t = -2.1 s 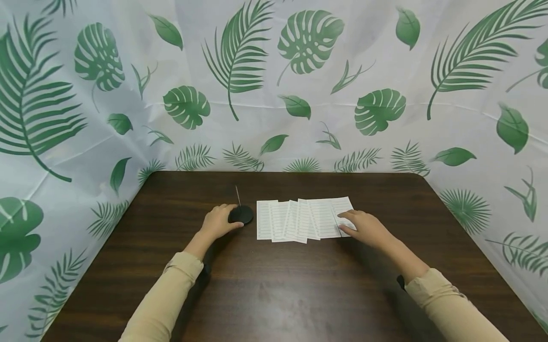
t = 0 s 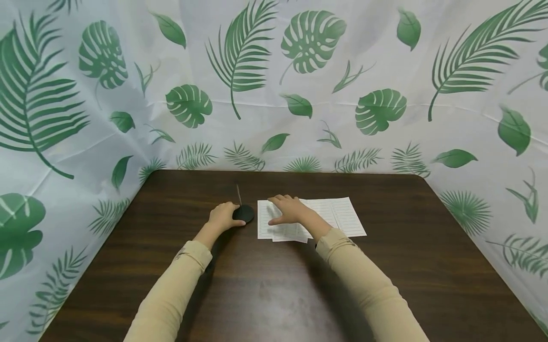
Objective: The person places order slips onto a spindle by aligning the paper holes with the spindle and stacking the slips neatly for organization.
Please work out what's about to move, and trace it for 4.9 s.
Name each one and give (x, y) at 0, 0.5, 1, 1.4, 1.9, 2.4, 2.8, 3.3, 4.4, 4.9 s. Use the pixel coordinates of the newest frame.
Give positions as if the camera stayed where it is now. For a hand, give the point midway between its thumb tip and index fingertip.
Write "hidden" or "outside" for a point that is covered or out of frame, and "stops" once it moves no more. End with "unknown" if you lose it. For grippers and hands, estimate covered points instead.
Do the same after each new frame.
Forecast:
white lined order slip: (266, 219) (266, 219) (266, 219) (265, 220) (265, 220) (266, 219) (265, 218) (263, 215) (265, 201) (268, 205)
right hand: (277, 210) (273, 213) (274, 215) (274, 215) (273, 216) (273, 215) (269, 211) (267, 208) (271, 196) (285, 190)

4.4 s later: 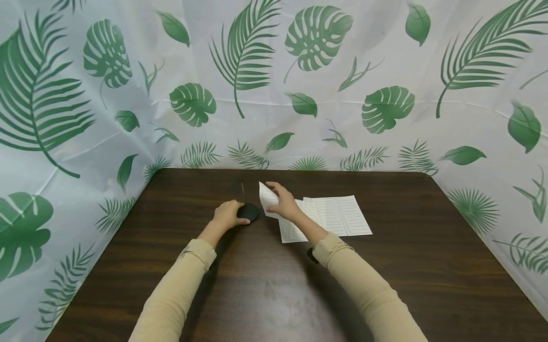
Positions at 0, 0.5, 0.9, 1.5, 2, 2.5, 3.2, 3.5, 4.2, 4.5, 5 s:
white lined order slip: (270, 199) (272, 204) (277, 204) (273, 205) (273, 207) (273, 211) (270, 217) (268, 218) (258, 208) (257, 205) (253, 196)
left hand: (257, 211) (257, 211) (257, 211) (257, 211) (256, 211) (256, 211) (266, 201) (266, 203) (255, 194) (253, 189) (249, 180)
right hand: (275, 194) (290, 188) (288, 191) (284, 199) (283, 201) (281, 205) (278, 210) (278, 210) (273, 214) (271, 211) (269, 202)

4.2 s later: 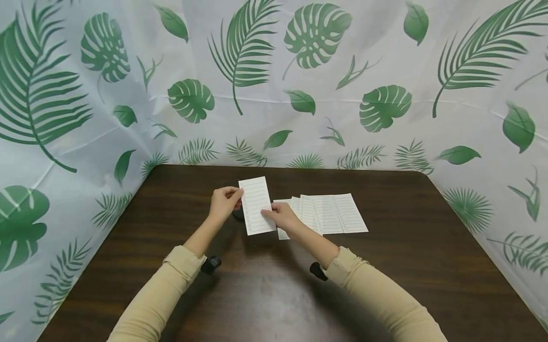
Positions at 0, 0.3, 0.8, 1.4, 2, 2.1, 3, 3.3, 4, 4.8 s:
white lined order slip: (256, 205) (254, 202) (251, 193) (253, 193) (252, 192) (252, 191) (252, 200) (253, 204) (252, 215) (253, 222)
left hand: (253, 191) (251, 186) (247, 177) (249, 178) (249, 177) (248, 177) (248, 185) (249, 190) (250, 199) (251, 206)
right hand: (271, 211) (269, 208) (266, 199) (267, 198) (267, 198) (266, 198) (267, 207) (266, 210) (271, 227) (273, 236)

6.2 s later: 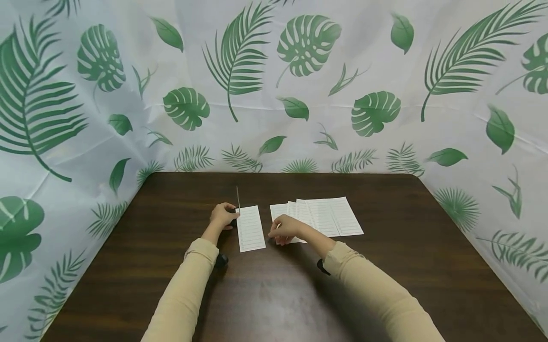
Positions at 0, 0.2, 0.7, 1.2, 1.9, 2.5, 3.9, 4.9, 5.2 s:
right hand: (280, 236) (283, 230) (286, 217) (286, 218) (288, 219) (284, 218) (287, 216) (292, 209) (289, 209)

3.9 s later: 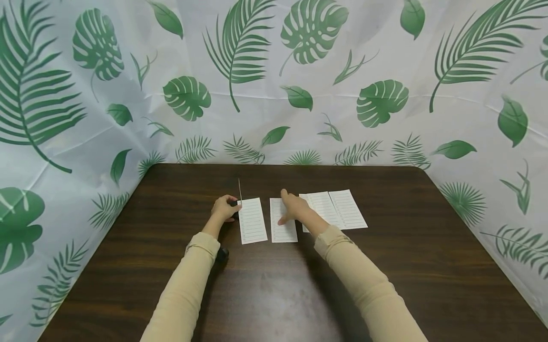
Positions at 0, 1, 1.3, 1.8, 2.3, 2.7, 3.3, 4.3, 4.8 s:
white lined order slip: (283, 220) (278, 210) (279, 211) (279, 211) (280, 211) (281, 208) (277, 211) (271, 214) (265, 203)
left hand: (248, 203) (248, 203) (248, 203) (247, 201) (244, 198) (239, 201) (250, 194) (270, 203) (263, 190)
right hand: (289, 209) (294, 203) (292, 202) (292, 201) (293, 201) (293, 197) (290, 198) (287, 207) (286, 211)

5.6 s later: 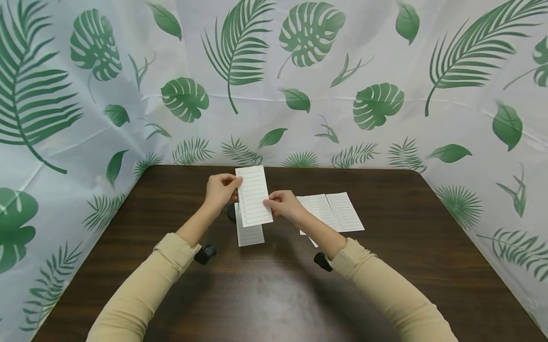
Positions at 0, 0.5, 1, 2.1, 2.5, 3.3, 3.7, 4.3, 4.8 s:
white lined order slip: (253, 196) (250, 194) (249, 194) (247, 193) (248, 193) (247, 196) (247, 200) (248, 210) (248, 218)
left hand: (251, 180) (248, 176) (247, 177) (244, 177) (245, 177) (245, 179) (245, 184) (245, 194) (246, 200)
right hand: (274, 203) (269, 202) (268, 202) (266, 200) (266, 202) (266, 204) (266, 209) (269, 217) (270, 227)

